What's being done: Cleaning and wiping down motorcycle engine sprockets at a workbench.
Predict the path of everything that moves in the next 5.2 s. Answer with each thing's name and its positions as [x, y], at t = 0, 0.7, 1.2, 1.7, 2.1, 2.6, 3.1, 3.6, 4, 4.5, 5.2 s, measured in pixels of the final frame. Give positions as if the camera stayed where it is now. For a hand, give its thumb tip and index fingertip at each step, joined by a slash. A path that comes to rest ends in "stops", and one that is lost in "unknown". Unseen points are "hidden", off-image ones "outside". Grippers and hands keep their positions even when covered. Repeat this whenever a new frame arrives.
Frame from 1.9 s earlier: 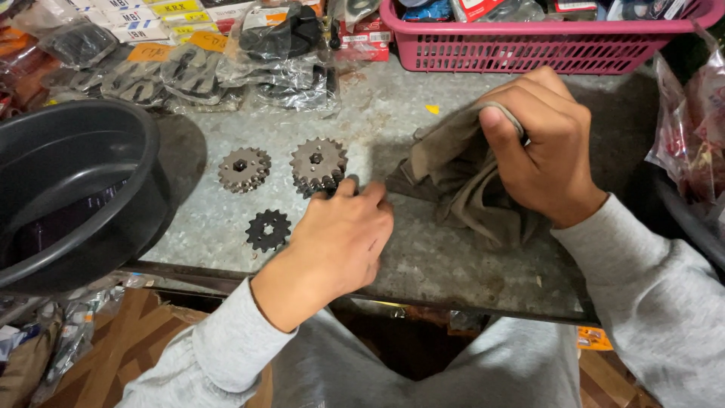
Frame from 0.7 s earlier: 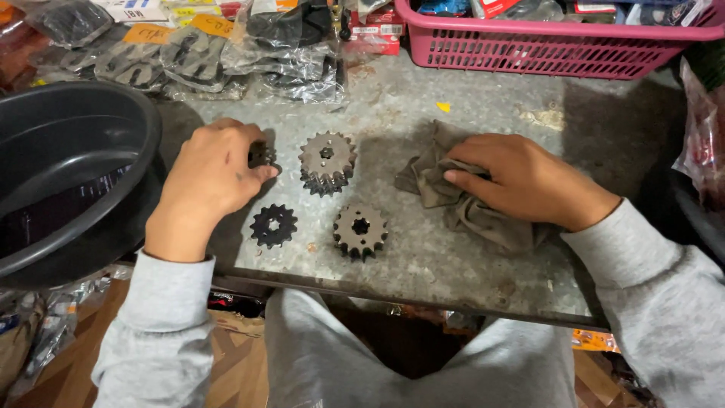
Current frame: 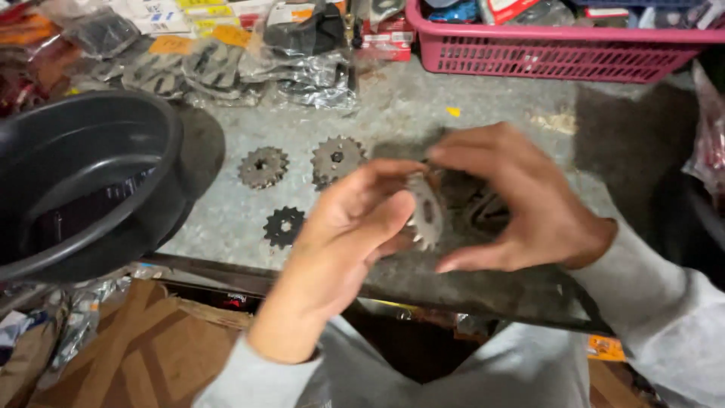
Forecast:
olive-grey cleaning rag: [473, 202] [473, 202] [473, 202] [475, 196] [490, 193] [493, 196] stops
silver sprocket: [423, 212] [435, 243] [428, 249] [428, 249] hidden hidden hidden hidden hidden hidden hidden
silver sprocket: [364, 229] [371, 230] [372, 228] [390, 237] hidden hidden hidden hidden hidden hidden hidden
left hand: [406, 207]/[419, 168] [374, 271]/[375, 208] [364, 255]/[374, 213] [396, 261]/[411, 213] [429, 272]/[432, 259] [435, 258]/[441, 253] [442, 254]/[443, 253] [439, 257]/[446, 250] [434, 259]/[443, 252] [435, 258]/[460, 234] [441, 259]/[487, 224]
right hand: [437, 260]/[438, 155] [439, 286]/[421, 224] [437, 295]/[415, 221] [444, 186]/[448, 129] [494, 170]/[485, 138] stops

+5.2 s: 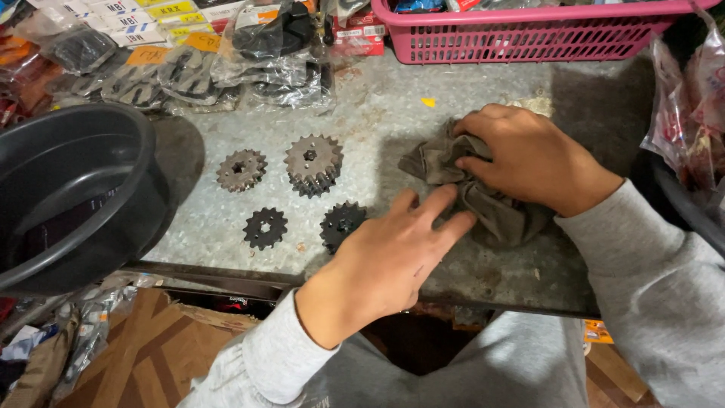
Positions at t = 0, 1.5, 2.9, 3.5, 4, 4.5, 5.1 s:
olive-grey cleaning rag: [473, 188] [473, 186] [473, 187] [470, 187] [472, 186] [499, 152] [474, 130]
silver sprocket: [240, 169] [240, 169] [240, 169] [247, 162] [245, 150] [458, 68] [464, 61]
left hand: [422, 251]/[464, 213] [412, 267]/[423, 236] [425, 271]/[434, 215] [249, 187]/[252, 139] [241, 172]/[245, 128] [461, 89]/[473, 38] [455, 57]/[477, 40]
right hand: [469, 164]/[459, 131] [468, 165]/[461, 130] [469, 164]/[461, 132] [468, 161]/[459, 129] [468, 159]/[460, 130] [514, 70]/[505, 58] [473, 109]/[468, 34]

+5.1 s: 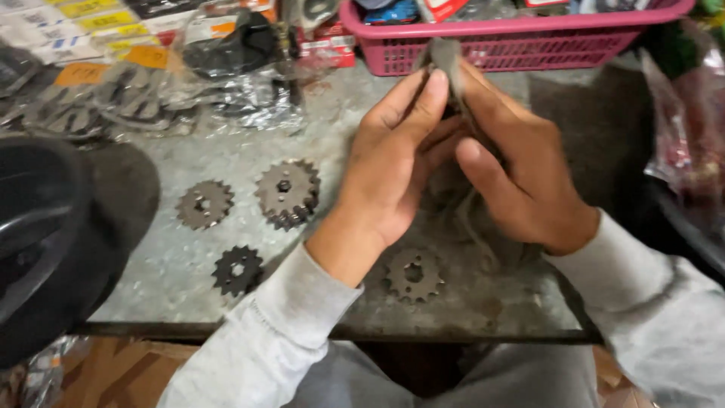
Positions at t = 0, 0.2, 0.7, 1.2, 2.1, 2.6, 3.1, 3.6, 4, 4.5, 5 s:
olive-grey cleaning rag: [462, 170] [462, 186] [480, 189] [481, 201] [476, 189] [483, 177] [446, 195] [465, 196] [474, 219] [460, 206] [471, 198]
silver sprocket: [449, 100] [432, 101] [476, 101] [478, 111] [457, 109] [429, 104] [413, 106] [458, 109] [470, 133] [432, 108] [433, 117]
left hand: [437, 92]/[457, 71] [412, 86]/[443, 74] [432, 94]/[464, 106] [437, 104]/[483, 136] [429, 107]/[436, 104] [411, 104]/[418, 101] [396, 93]/[421, 77] [431, 102]/[448, 93] [454, 118]/[471, 107] [415, 97]/[440, 84] [419, 98]/[428, 81]
right hand: [462, 151]/[450, 69] [457, 146]/[451, 88] [479, 115]/[496, 92] [473, 129]/[484, 103] [483, 102]/[476, 86] [544, 66]/[520, 71] [439, 155]/[423, 76] [470, 132]/[461, 91] [438, 172]/[460, 50] [454, 164]/[440, 92] [477, 122]/[452, 104]

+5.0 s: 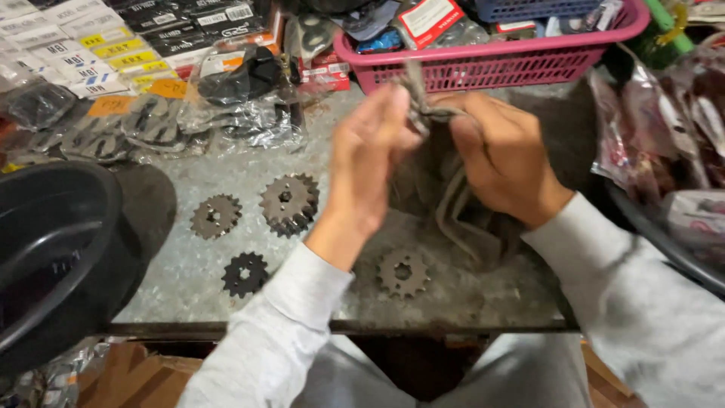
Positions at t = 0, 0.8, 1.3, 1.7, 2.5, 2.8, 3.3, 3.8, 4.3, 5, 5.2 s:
olive-grey cleaning rag: [453, 187] [460, 215] [461, 215] [458, 215] [459, 214] [460, 213] [460, 213] [460, 213] [451, 213] [451, 212] [453, 203]
silver sprocket: [417, 116] [417, 266] [415, 270] hidden hidden hidden hidden [405, 260] stops
silver sprocket: [215, 215] [215, 215] [215, 215] [215, 215] [215, 215] [215, 215] [215, 215] [215, 215] [223, 200] [202, 163] [260, 144]
left hand: [404, 100]/[414, 86] [418, 292]/[408, 256] [413, 295]/[424, 259] [415, 288]/[419, 257] [418, 280]/[422, 259] [416, 284]/[421, 258] [415, 280]/[422, 257] [403, 270]/[404, 196] [241, 213]/[224, 169] [223, 190]/[206, 149] [249, 136]/[252, 89]
right hand: [454, 119]/[433, 104] [430, 157]/[440, 166] [427, 159]/[439, 168] [426, 162]/[439, 170] [428, 157]/[431, 167] [426, 156]/[433, 168] [427, 157]/[434, 168] [426, 163]/[426, 157] [422, 182]/[434, 167] [435, 170]/[436, 164] [437, 145]/[438, 158]

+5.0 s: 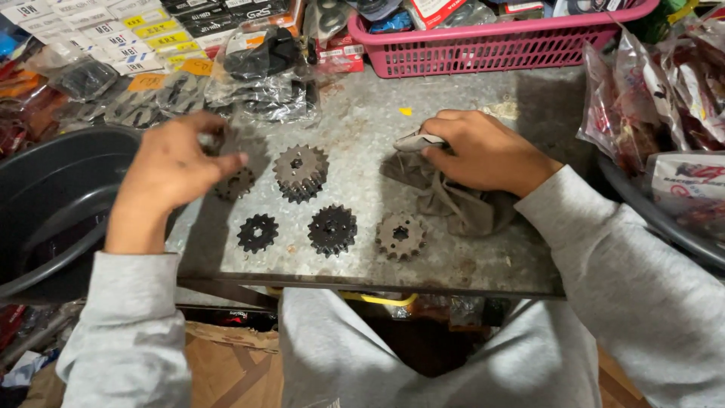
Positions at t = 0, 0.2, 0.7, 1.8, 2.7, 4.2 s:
olive-grey cleaning rag: [447, 192] [451, 183] [467, 142] [428, 153] [431, 172] [458, 164]
silver sprocket: [221, 142] [271, 119] [420, 91] [393, 105] [421, 131] [433, 93]
left hand: [239, 166]/[225, 129] [261, 109]/[266, 69] [383, 75]/[420, 78] [371, 87]/[397, 82] [378, 107]/[419, 106] [384, 109]/[437, 121]
right hand: [433, 151]/[434, 146] [436, 128]/[437, 140] [473, 68]/[452, 43] [411, 128]/[408, 100] [428, 138]/[401, 97] [441, 95]/[439, 100]

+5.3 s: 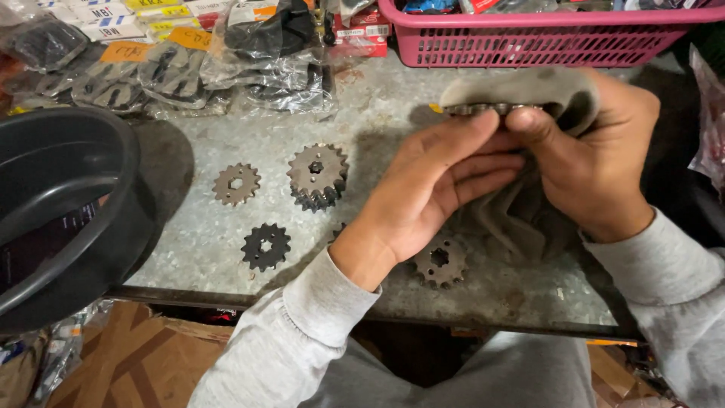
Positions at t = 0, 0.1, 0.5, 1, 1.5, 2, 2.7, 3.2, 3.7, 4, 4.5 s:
olive-grey cleaning rag: [521, 181] [524, 182] [525, 170] [491, 179] [494, 185] [491, 186] stops
silver sprocket: [493, 109] [499, 112] [481, 86] [329, 127] [321, 162] [329, 164] [335, 164] [338, 164] [338, 169] stops
left hand: [480, 129]/[507, 127] [476, 119]/[511, 133] [502, 135]/[488, 82] [328, 173]/[338, 93] [303, 197]/[317, 139] [312, 199]/[345, 153] [324, 193]/[344, 153] [328, 195]/[344, 154] [321, 199]/[339, 165] [322, 199]/[338, 167] [323, 201]/[336, 172]
right hand: [510, 114]/[515, 95] [510, 116]/[522, 101] [567, 86]/[530, 83] [492, 106]/[502, 109] [488, 112]/[500, 117] [481, 118]/[488, 122] [475, 124]/[484, 126] [471, 124]/[485, 127] stops

